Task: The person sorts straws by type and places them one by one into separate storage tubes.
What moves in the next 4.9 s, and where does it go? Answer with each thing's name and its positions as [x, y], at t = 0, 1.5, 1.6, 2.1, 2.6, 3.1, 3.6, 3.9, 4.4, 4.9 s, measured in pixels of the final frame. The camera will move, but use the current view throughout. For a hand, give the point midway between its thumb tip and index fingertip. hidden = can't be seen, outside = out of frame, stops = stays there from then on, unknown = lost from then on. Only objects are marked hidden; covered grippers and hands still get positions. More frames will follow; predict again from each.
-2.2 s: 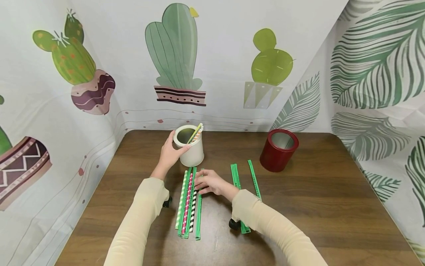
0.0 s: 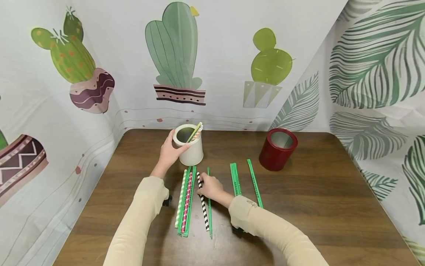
black and white striped straw: [203, 202] [203, 194] [202, 190] [203, 158] [204, 127] [205, 123] [201, 130] [198, 133] [195, 135] [195, 135]
right hand: [199, 187] [201, 181] [201, 178] [204, 148] [210, 119] [211, 117] [205, 126] [202, 130] [201, 146] [195, 167]

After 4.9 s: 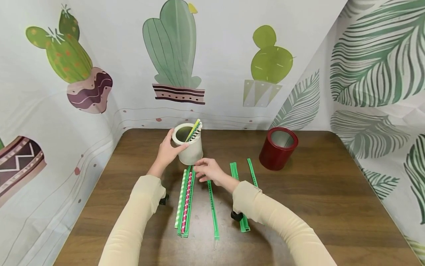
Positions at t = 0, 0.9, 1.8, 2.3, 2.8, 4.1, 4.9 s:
pink patterned straw: [187, 202] [187, 203] [206, 203] [206, 204] [202, 204] [211, 205] [211, 191]
light green striped straw: [180, 199] [180, 199] [193, 197] stops
green wrapped straw: [183, 200] [183, 201] [197, 199] stops
green wrapped straw: [212, 204] [212, 204] [219, 205] [223, 205] stops
green wrapped straw: [190, 202] [190, 202] [208, 202] [217, 206] stops
right hand: [194, 167] [181, 208] [196, 205] [200, 187] [196, 187] [202, 191] [206, 180]

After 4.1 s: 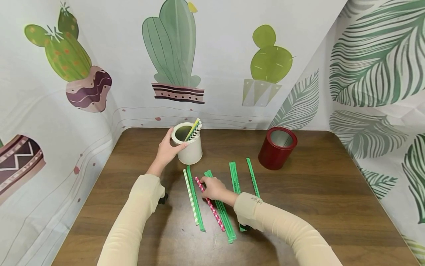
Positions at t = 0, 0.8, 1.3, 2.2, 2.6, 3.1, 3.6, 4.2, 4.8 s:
pink patterned straw: [210, 204] [211, 190] [207, 154] [208, 120] [202, 123] [198, 129] [195, 133] stops
right hand: [202, 190] [205, 179] [206, 146] [212, 114] [205, 119] [200, 126] [200, 135] [192, 161] [187, 180]

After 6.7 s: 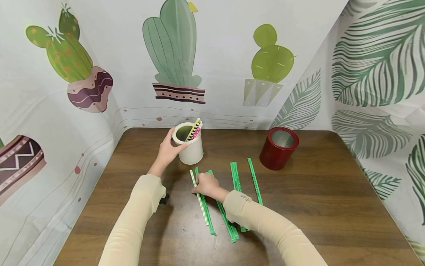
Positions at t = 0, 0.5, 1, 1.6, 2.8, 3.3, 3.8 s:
light green striped straw: [199, 197] [197, 198] [194, 200] [195, 197] [202, 134] [206, 118] [202, 129]
right hand: [196, 189] [190, 185] [188, 185] [187, 183] [204, 122] [211, 112] [206, 124]

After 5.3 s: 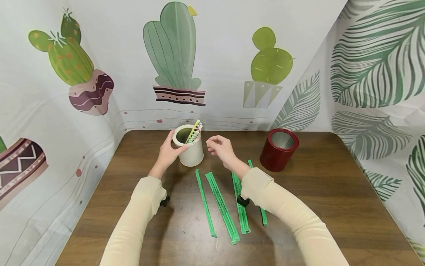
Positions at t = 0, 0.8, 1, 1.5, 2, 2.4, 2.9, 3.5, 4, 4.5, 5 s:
left hand: [181, 137] [181, 138] [181, 137] [178, 143] [175, 156] [182, 164] [193, 174] [201, 181] [201, 181] [202, 181] [207, 176]
right hand: [208, 141] [229, 149] [237, 148] [264, 142] [289, 138] [295, 139] [292, 139] stops

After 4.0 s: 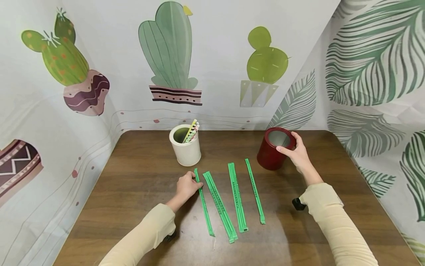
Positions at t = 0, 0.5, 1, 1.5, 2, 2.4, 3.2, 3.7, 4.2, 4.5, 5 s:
green wrapped straw: [203, 202] [200, 204] [205, 200] [219, 171] [232, 138] [239, 120] [263, 129] [270, 137] stops
left hand: [199, 181] [199, 180] [205, 175] [213, 151] [221, 123] [227, 110] [257, 119] [266, 128] [253, 133] [241, 140] [228, 154]

